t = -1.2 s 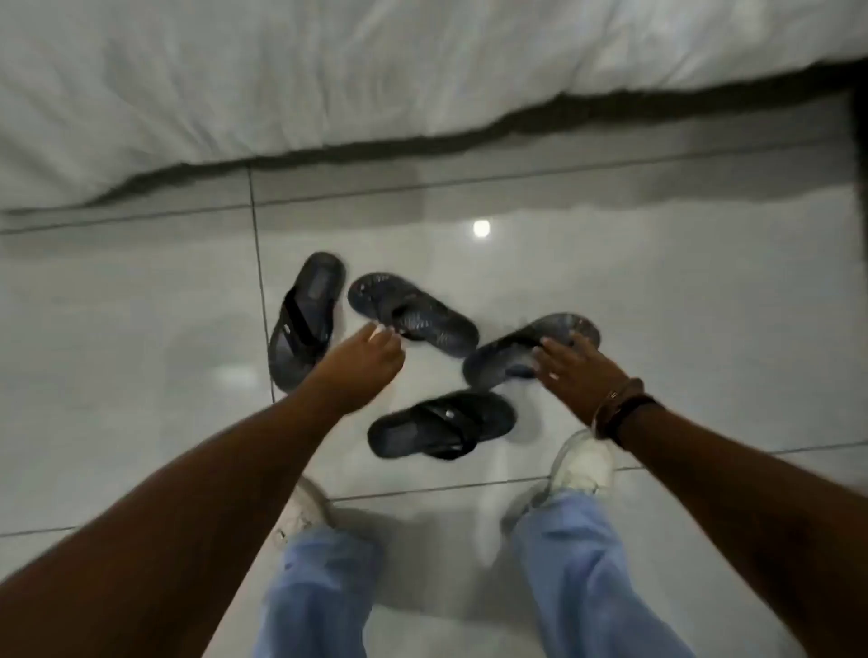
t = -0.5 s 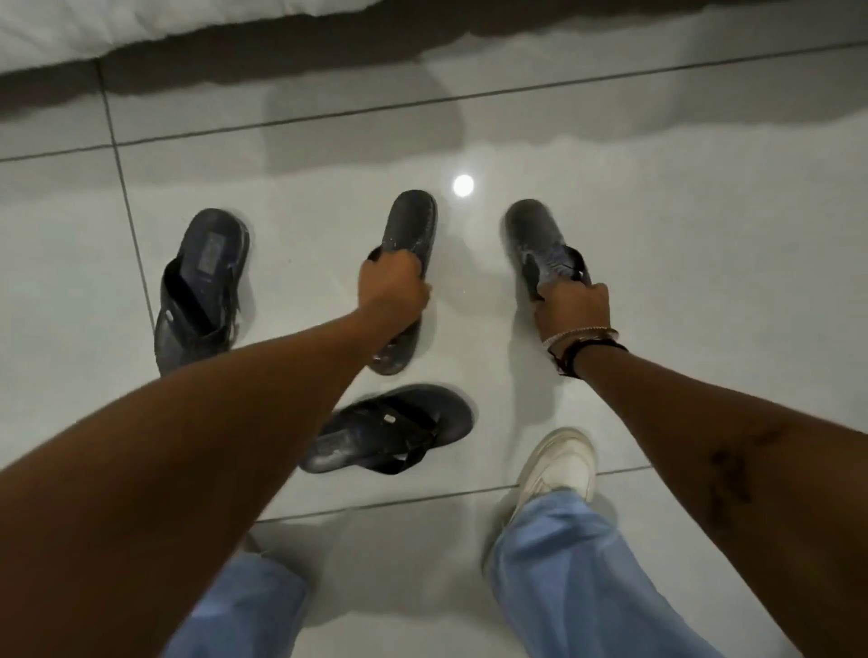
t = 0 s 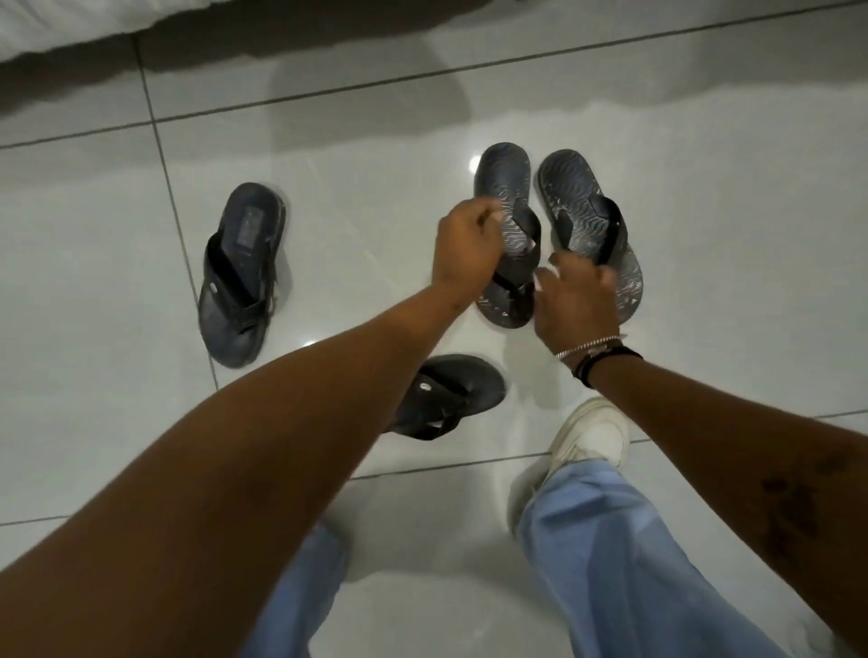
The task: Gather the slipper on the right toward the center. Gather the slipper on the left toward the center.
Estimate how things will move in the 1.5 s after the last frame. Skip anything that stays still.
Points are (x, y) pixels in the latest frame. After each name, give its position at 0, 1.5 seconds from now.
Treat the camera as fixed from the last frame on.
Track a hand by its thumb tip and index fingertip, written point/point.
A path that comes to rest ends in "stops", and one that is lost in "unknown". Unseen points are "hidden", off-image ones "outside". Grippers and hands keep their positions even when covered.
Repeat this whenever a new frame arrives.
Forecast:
black patterned flip-flop: (506, 235) (469, 234)
black patterned flip-flop: (591, 236) (535, 239)
black flip-flop with silver stud: (241, 275) (226, 295)
left hand: (489, 220)/(496, 213) (281, 293)/(261, 309)
right hand: (546, 296)/(544, 280) (351, 280)/(357, 234)

